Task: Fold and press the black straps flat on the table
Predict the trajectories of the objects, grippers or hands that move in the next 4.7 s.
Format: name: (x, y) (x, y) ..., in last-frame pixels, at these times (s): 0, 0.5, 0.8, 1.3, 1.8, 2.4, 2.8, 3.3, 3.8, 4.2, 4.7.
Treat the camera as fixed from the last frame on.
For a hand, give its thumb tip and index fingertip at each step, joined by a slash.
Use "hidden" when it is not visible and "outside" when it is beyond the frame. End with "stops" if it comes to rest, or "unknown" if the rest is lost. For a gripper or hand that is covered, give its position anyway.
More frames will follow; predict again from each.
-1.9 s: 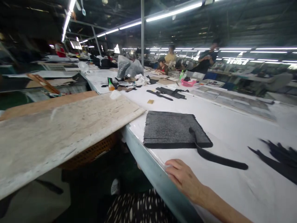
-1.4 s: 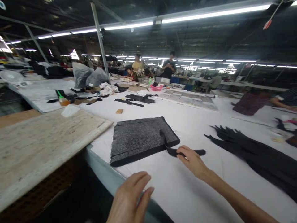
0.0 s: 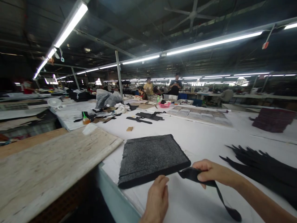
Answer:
long black fabric strap: (209, 181) (196, 211) (192, 212) (190, 216) (191, 213) (185, 197) (182, 192) (180, 192) (176, 194) (170, 203) (160, 215)
left hand: (163, 187)/(170, 180) (147, 197)/(159, 205) (152, 207)/(160, 219) (164, 211)/(171, 218) outside (154, 217)/(154, 213) (149, 213)/(147, 214) outside/(144, 219) outside/(136, 220) outside outside
right hand: (198, 180)/(193, 179) (189, 219)/(171, 208) (190, 221)/(174, 213) outside (197, 219)/(183, 216) (205, 182)/(201, 181) (173, 193)/(168, 192) (159, 203)/(161, 210) (159, 207)/(158, 210) (165, 205)/(162, 207) (161, 211)/(157, 215)

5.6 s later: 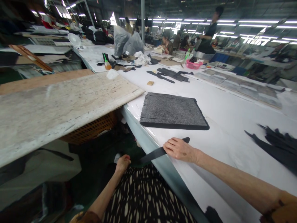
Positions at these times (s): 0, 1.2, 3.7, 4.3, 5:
left hand: (134, 159)/(132, 158) (160, 150)/(157, 156) unknown
right hand: (168, 147)/(167, 149) (178, 143)/(175, 144) unknown

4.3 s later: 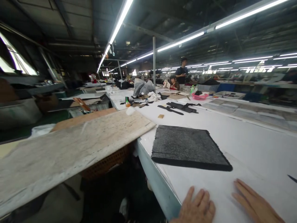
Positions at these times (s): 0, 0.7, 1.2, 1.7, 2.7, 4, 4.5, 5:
long black fabric strap: hidden hidden hidden hidden hidden (183, 159) (234, 155) outside
left hand: (210, 219)/(218, 206) outside/(208, 191) (206, 194)/(210, 191) outside/(216, 196) outside (158, 174)/(164, 165) (165, 165)/(174, 161) (164, 165)/(172, 159)
right hand: (238, 195)/(233, 188) (217, 180)/(215, 167) (217, 180)/(215, 169) (200, 171)/(196, 167) (155, 168)/(159, 164) (173, 155)/(172, 158) (268, 144)/(271, 151) outside

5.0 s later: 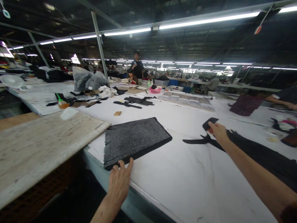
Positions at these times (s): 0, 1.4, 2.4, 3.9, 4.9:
long black fabric strap: (207, 132) (165, 165) (165, 165) (161, 167) (143, 187)
left hand: (120, 171)/(130, 159) (129, 185)/(136, 175) (132, 188)/(137, 189) (128, 189)/(128, 195) (107, 218)/outside
right hand: (208, 123)/(209, 127) (145, 179)/(143, 181) (145, 178)/(145, 182) (138, 184)/(134, 186) (147, 180)/(144, 183)

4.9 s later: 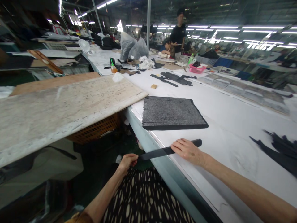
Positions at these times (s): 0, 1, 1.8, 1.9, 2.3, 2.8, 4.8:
long black fabric strap: (169, 151) (156, 158) (158, 155) (156, 155) (147, 161) (148, 162) (171, 146)
left hand: (140, 156)/(138, 159) (139, 154)/(139, 156) (161, 151)/(159, 155) (158, 153)/(156, 156) (146, 158)/(145, 163) (146, 160)/(145, 166) unknown
right hand: (176, 147)/(172, 148) (166, 150)/(165, 152) (180, 146)/(176, 146) (175, 147)/(172, 147) (169, 150)/(168, 150) (175, 148)/(171, 148) (183, 141)/(187, 147)

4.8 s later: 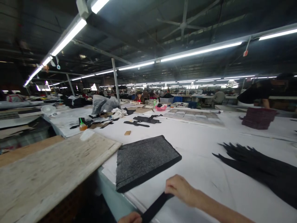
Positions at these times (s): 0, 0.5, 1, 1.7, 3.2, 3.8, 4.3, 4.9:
long black fabric strap: hidden hidden hidden (155, 176) (155, 174) (156, 173) (156, 174) (167, 161)

